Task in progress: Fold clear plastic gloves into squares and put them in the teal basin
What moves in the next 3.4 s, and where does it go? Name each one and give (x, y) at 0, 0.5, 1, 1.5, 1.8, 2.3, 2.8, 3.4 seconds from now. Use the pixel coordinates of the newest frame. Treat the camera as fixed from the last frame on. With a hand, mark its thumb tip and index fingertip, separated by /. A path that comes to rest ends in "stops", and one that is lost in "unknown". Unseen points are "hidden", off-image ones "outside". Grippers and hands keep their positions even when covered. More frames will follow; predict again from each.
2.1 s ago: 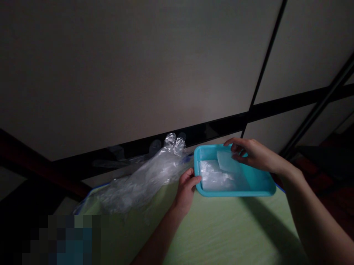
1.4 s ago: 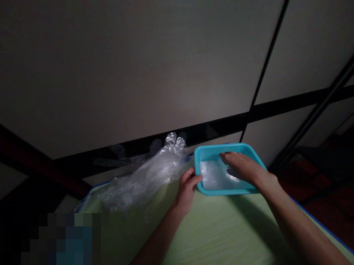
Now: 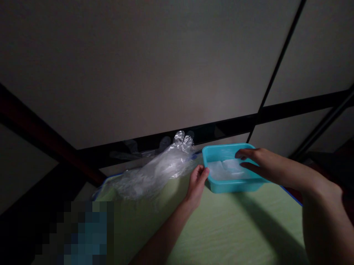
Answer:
teal plastic basin: (233, 169) (239, 173) stops
clear plastic glove: hidden hidden hidden (186, 186) (185, 186) (184, 202) (188, 220) (191, 238)
left hand: (208, 168)/(207, 174) (167, 187)/(170, 181) (162, 172)/(160, 167) (158, 174)/(156, 168) (163, 199)/(165, 183) (165, 223)/(172, 210) outside/(181, 228) (178, 253)/(181, 252)
right hand: (240, 165)/(233, 160) (217, 224)/(206, 214) (195, 242)/(190, 242) (187, 225)/(181, 216) (179, 203)/(181, 183) (188, 226)/(185, 207) (183, 249)/(180, 245) outside/(176, 258)

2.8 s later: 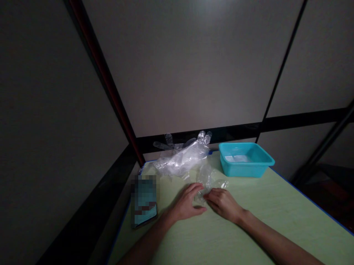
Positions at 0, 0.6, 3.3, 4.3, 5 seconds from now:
clear plastic glove: (210, 184) (213, 192) (228, 214) (233, 220) (230, 223)
left hand: (204, 210)/(206, 189) (204, 203)/(206, 201) (201, 199)/(199, 183) (203, 202)/(205, 186) (206, 204)/(202, 181)
right hand: (207, 201)/(204, 202) (210, 220)/(204, 203) (235, 174)/(234, 166) (259, 173)/(258, 173) (214, 208)/(210, 211)

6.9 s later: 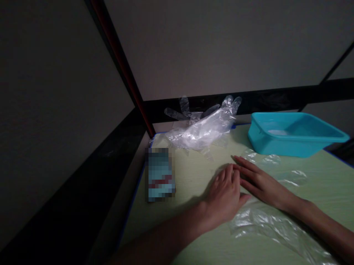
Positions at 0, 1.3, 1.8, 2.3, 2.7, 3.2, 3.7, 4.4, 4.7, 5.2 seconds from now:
left hand: (252, 196)/(240, 171) (255, 204)/(241, 178) (258, 205)/(243, 175) (256, 204)/(243, 174) (256, 204)/(239, 172) (255, 205)/(245, 174) (255, 210)/(250, 180) unknown
right hand: (239, 181)/(230, 167) (240, 181)/(231, 163) (242, 182)/(234, 160) unknown

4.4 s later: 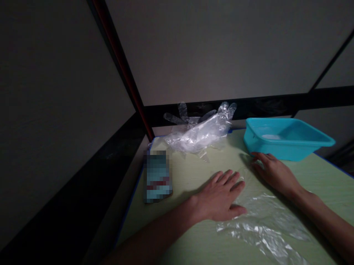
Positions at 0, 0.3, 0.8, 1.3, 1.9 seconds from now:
right hand: (256, 163)/(252, 155) (257, 164)/(253, 153) (258, 169)/(255, 159) (263, 163)/(259, 156) (271, 158)/(265, 150)

